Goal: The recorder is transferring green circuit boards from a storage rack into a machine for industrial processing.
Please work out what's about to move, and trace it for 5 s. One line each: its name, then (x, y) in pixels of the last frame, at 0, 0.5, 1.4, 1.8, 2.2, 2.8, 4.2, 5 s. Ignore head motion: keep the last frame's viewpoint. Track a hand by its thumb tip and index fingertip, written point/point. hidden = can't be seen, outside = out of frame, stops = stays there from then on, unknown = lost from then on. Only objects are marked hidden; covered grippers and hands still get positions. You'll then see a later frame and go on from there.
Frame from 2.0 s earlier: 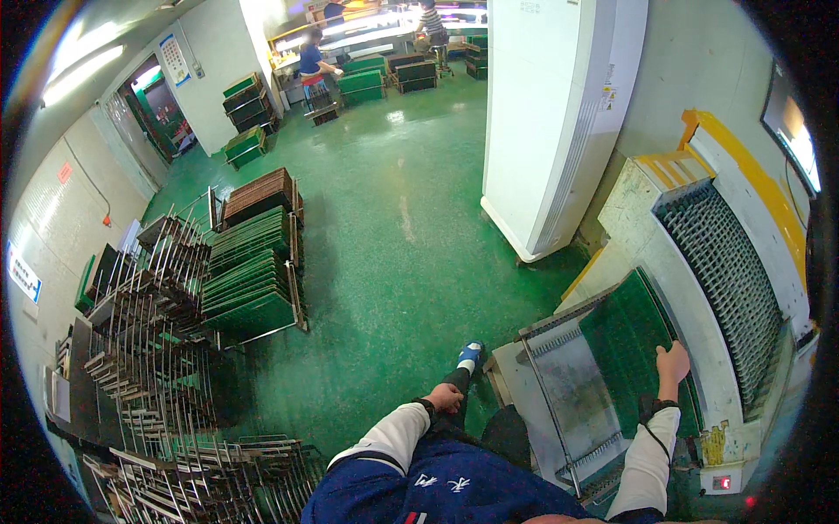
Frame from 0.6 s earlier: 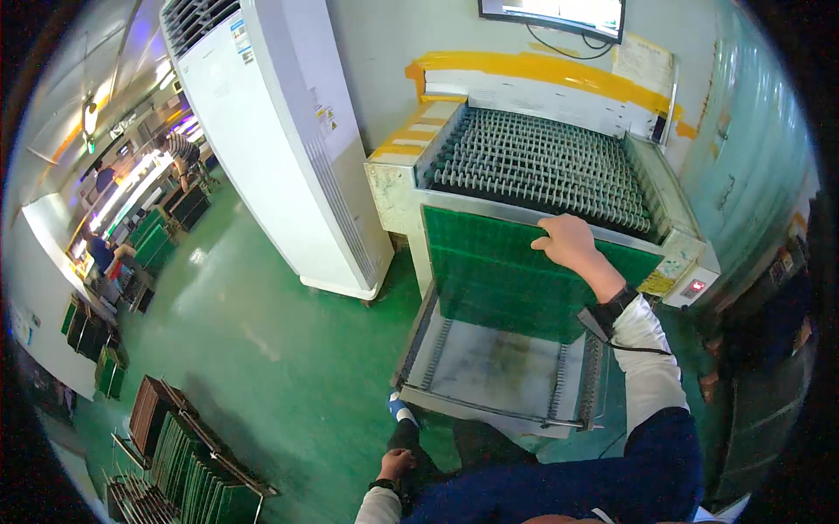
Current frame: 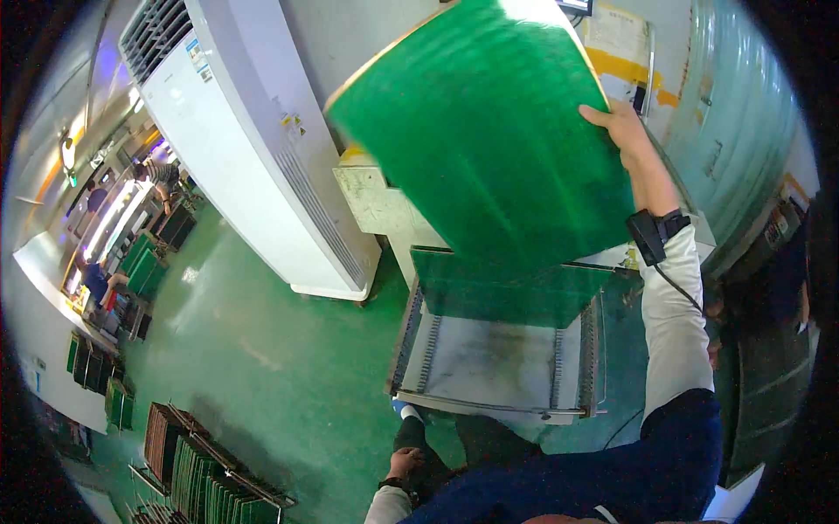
green circuit board: (488, 131) (526, 145) (524, 122) stops
green circuit board: (505, 293) (505, 293) (505, 293) (505, 293) (497, 292) (499, 282) (529, 183) (532, 177)
right hand: (584, 111)/(580, 109) (568, 166)/(568, 167) (522, 169)/(514, 175) (510, 227)/(506, 234) (506, 269)/(508, 261) (517, 255)/(519, 242) (556, 220)/(554, 224) (550, 212)/(550, 218)

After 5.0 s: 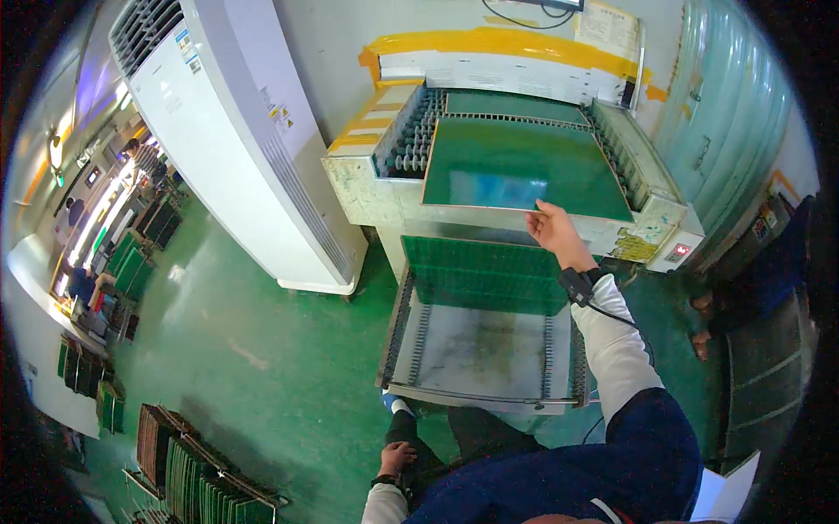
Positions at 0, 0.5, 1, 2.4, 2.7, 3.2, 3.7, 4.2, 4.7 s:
green circuit board: (522, 165) (519, 164) (519, 162) (460, 217) stops
right hand: (539, 201)/(539, 207) (537, 199)/(535, 203) (538, 194)/(531, 201) (507, 260)/(513, 247) stops

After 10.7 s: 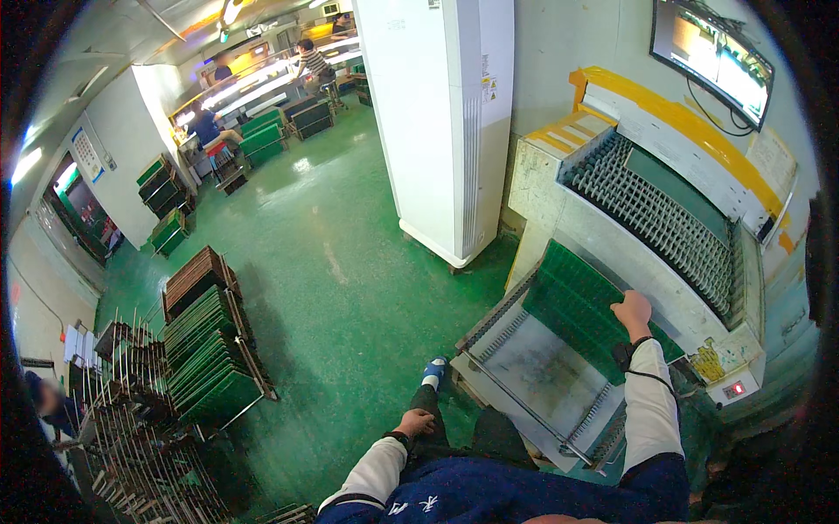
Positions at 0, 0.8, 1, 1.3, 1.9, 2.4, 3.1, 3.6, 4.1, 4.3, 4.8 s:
green circuit board: (589, 308) (588, 309) (588, 309) (588, 307) (588, 308) (588, 308) (589, 307) (586, 312) (591, 312) (598, 309) (638, 287)
right hand: (615, 307)/(626, 301) (615, 307)/(626, 301) (615, 307)/(626, 301) (615, 307)/(626, 302) (615, 307)/(626, 302) (615, 307)/(625, 302) (615, 307)/(626, 299) (617, 306)/(629, 298) (623, 305)/(631, 289) (642, 295)/(648, 273) (671, 277)/(685, 269)

